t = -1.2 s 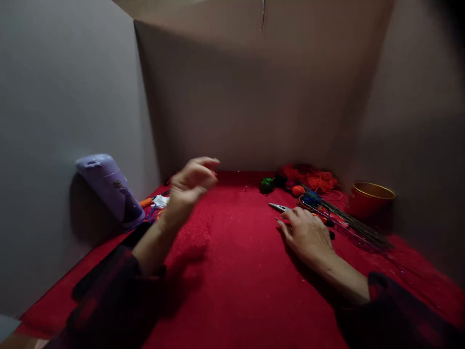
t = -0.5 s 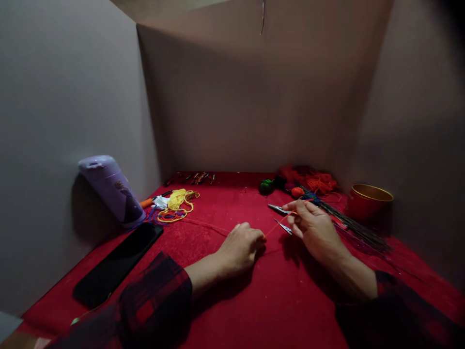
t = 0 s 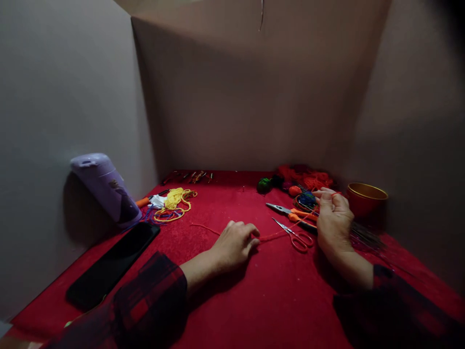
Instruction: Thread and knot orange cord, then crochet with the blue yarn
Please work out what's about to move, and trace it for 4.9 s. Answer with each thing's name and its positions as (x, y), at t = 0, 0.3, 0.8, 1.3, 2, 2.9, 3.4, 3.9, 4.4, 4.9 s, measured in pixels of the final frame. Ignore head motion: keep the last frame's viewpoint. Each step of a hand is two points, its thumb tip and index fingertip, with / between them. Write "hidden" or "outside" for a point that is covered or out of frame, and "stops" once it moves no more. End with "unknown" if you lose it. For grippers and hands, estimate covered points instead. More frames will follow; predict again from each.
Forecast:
orange cord: (267, 238) (257, 232) (257, 214) (250, 206) (243, 232) (243, 232) (246, 230) (242, 229) (240, 240) (237, 241)
left hand: (260, 240)/(259, 240) (247, 216)/(244, 230) (231, 217)/(224, 223) (215, 209)/(209, 215) (209, 203)/(208, 204) (232, 233)/(230, 233) (239, 242)/(241, 223) (245, 255)/(238, 225) (244, 272)/(240, 233) (225, 242)/(228, 219)

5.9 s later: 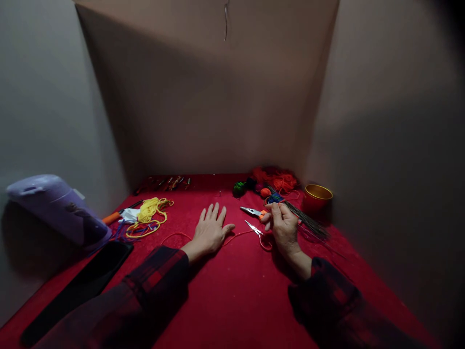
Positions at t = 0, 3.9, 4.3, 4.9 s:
orange cord: (225, 243) (210, 230) stops
right hand: (274, 202)/(266, 208) (240, 234)/(239, 243) stops

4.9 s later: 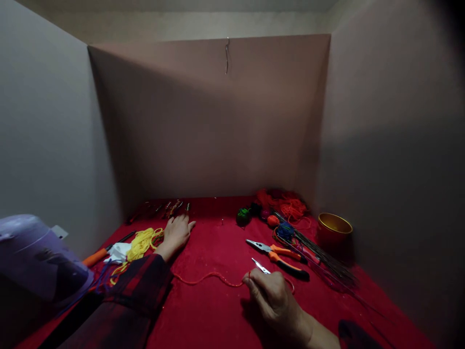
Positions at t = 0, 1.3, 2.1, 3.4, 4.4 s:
left hand: (194, 222)/(190, 220) (185, 217)/(183, 219) (258, 302)/(259, 301) (252, 287)/(254, 299) (251, 281)/(254, 268)
right hand: (249, 281)/(251, 296) (249, 280)/(253, 298) (255, 277)/(253, 290) (263, 265)/(254, 263) (254, 276)/(250, 283)

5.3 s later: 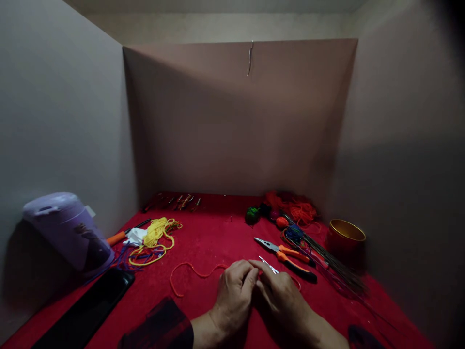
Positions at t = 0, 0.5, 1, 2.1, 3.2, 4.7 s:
orange cord: (219, 267) (216, 268) (220, 266) (209, 275) (224, 268) (243, 279)
orange and black long-neck lighter: (117, 238) (117, 238) (117, 238) (117, 238) hidden (252, 254)
left hand: (256, 268)/(258, 283) (244, 254)/(249, 264) (261, 278)/(270, 279) (247, 257)/(246, 268) (157, 212)/(147, 216) (247, 231)/(244, 235)
right hand: (258, 278)/(250, 265) (258, 273)/(254, 258) (262, 282)/(253, 255) (257, 277)/(254, 285) (258, 281)/(256, 288) (259, 268)/(255, 264)

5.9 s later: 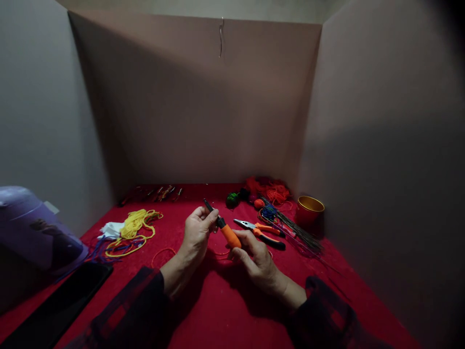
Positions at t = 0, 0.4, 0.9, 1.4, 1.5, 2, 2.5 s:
left hand: (220, 210)/(215, 214) (230, 220)/(230, 215) (233, 223)/(233, 218) (233, 226)/(234, 218) (233, 225)/(233, 217) (228, 219)/(226, 214) (231, 223)/(226, 224)
right hand: (235, 249)/(230, 236) (237, 242)/(230, 239) (238, 241)/(232, 239) (238, 239)/(235, 250) (238, 239)/(233, 247) (234, 245)/(231, 242) (232, 247)/(237, 257)

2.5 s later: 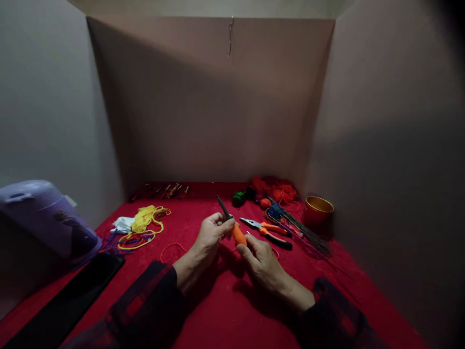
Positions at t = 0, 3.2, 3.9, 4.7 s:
orange and black long-neck lighter: (235, 230) (115, 208) stops
left hand: (237, 220)/(233, 221) (281, 297)/(290, 285) (279, 295)/(286, 293) (267, 287)/(273, 297)
right hand: (238, 244)/(243, 254) (235, 247)/(235, 244) (234, 247)/(237, 249) (234, 247)/(237, 249)

